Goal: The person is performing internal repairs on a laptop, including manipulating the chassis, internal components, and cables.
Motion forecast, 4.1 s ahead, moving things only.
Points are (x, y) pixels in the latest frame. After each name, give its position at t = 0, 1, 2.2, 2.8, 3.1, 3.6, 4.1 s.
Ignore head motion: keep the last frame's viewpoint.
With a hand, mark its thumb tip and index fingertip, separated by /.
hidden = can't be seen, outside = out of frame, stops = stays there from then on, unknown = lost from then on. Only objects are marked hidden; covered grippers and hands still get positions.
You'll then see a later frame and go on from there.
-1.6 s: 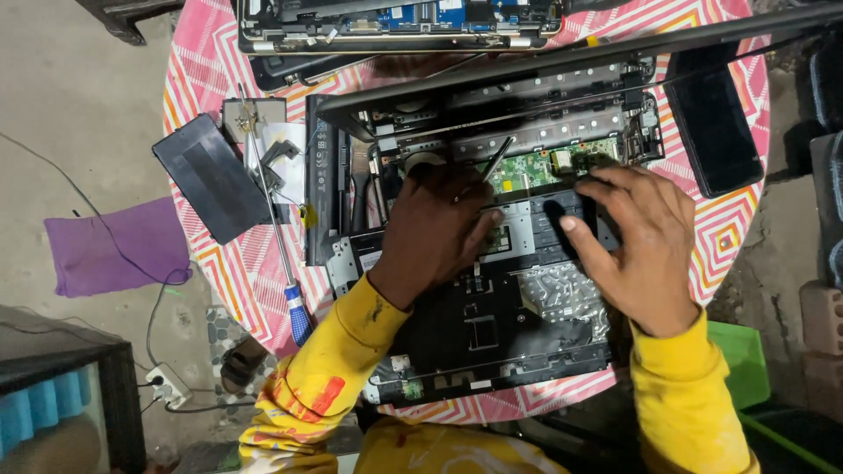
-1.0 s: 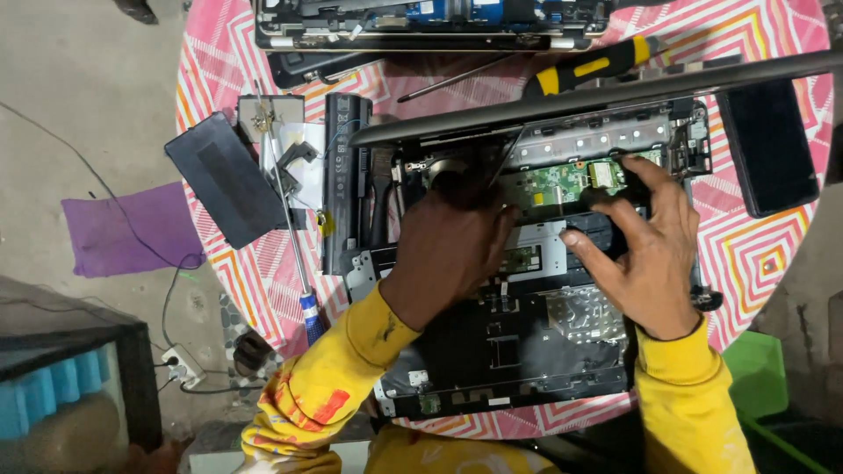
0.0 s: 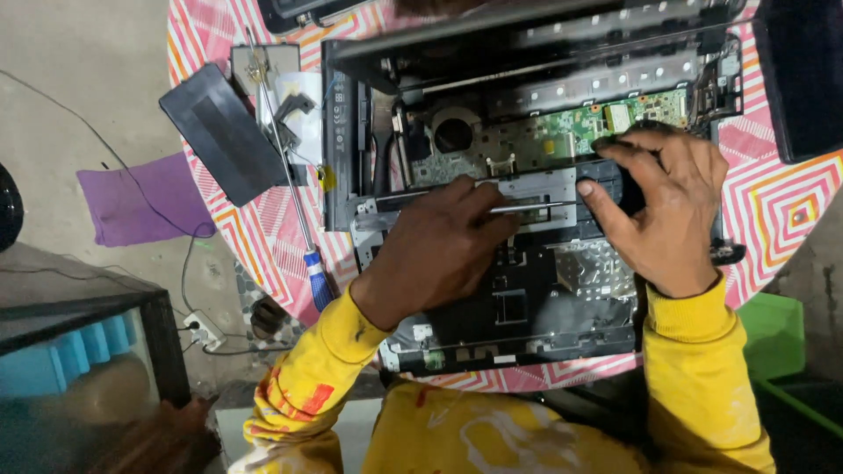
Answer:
clear-handled screwdriver: (487, 211) (447, 230) stops
left hand: (491, 238)/(513, 225) (503, 261)/(506, 249) (501, 256)/(496, 245) (504, 254)/(498, 246) (504, 253)/(496, 250) stops
right hand: (582, 185)/(603, 151) (504, 340)/(518, 305) (571, 372)/(582, 359) (617, 412)/(618, 387) (620, 385)/(639, 370) (620, 391)/(647, 353) (625, 376)/(638, 340)

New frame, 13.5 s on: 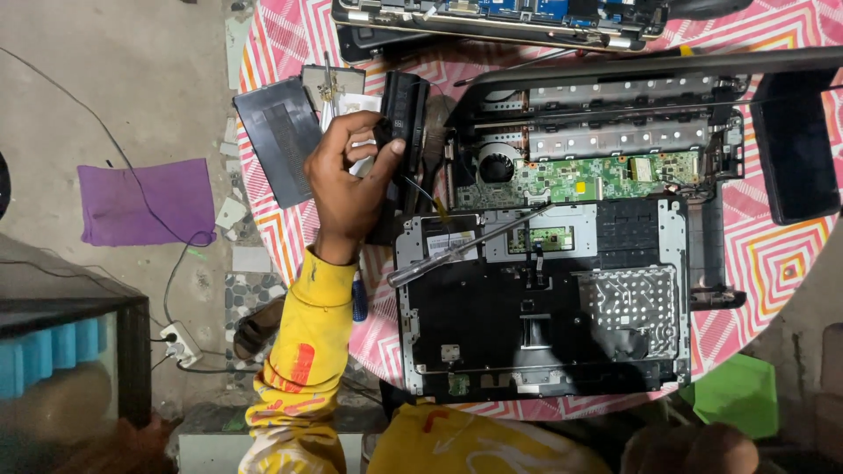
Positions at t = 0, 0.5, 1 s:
small black part with wire and yellow tape: (408, 174) (409, 176) (319, 183)
left hand: (397, 140)/(374, 118) (393, 140)/(373, 121) (333, 172)/(295, 155)

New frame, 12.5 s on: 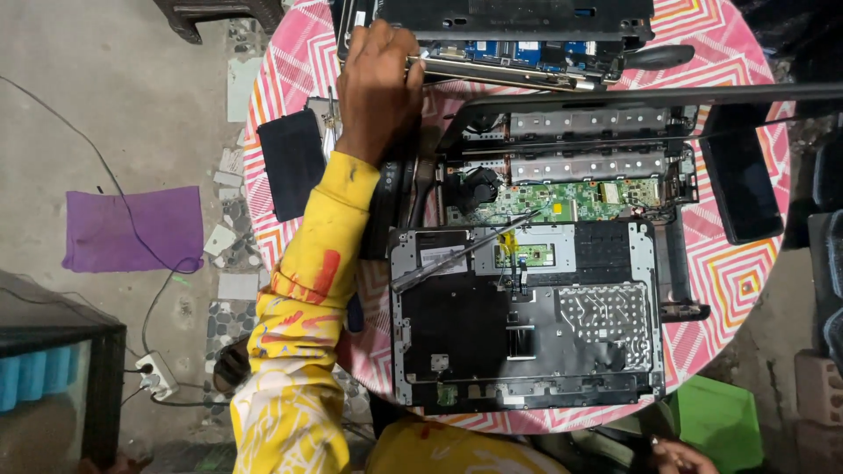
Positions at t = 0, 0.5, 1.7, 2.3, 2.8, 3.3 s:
left hand: (415, 58)/(409, 53) (411, 92)/(411, 59) (414, 87)/(410, 67) (413, 87)/(409, 67) (419, 87)/(416, 65) (429, 89)/(422, 72)
right hand: (662, 450)/(655, 447) (668, 410)/(679, 415) (644, 348)/(650, 338) (698, 398)/(701, 390) outside/(650, 425) outside

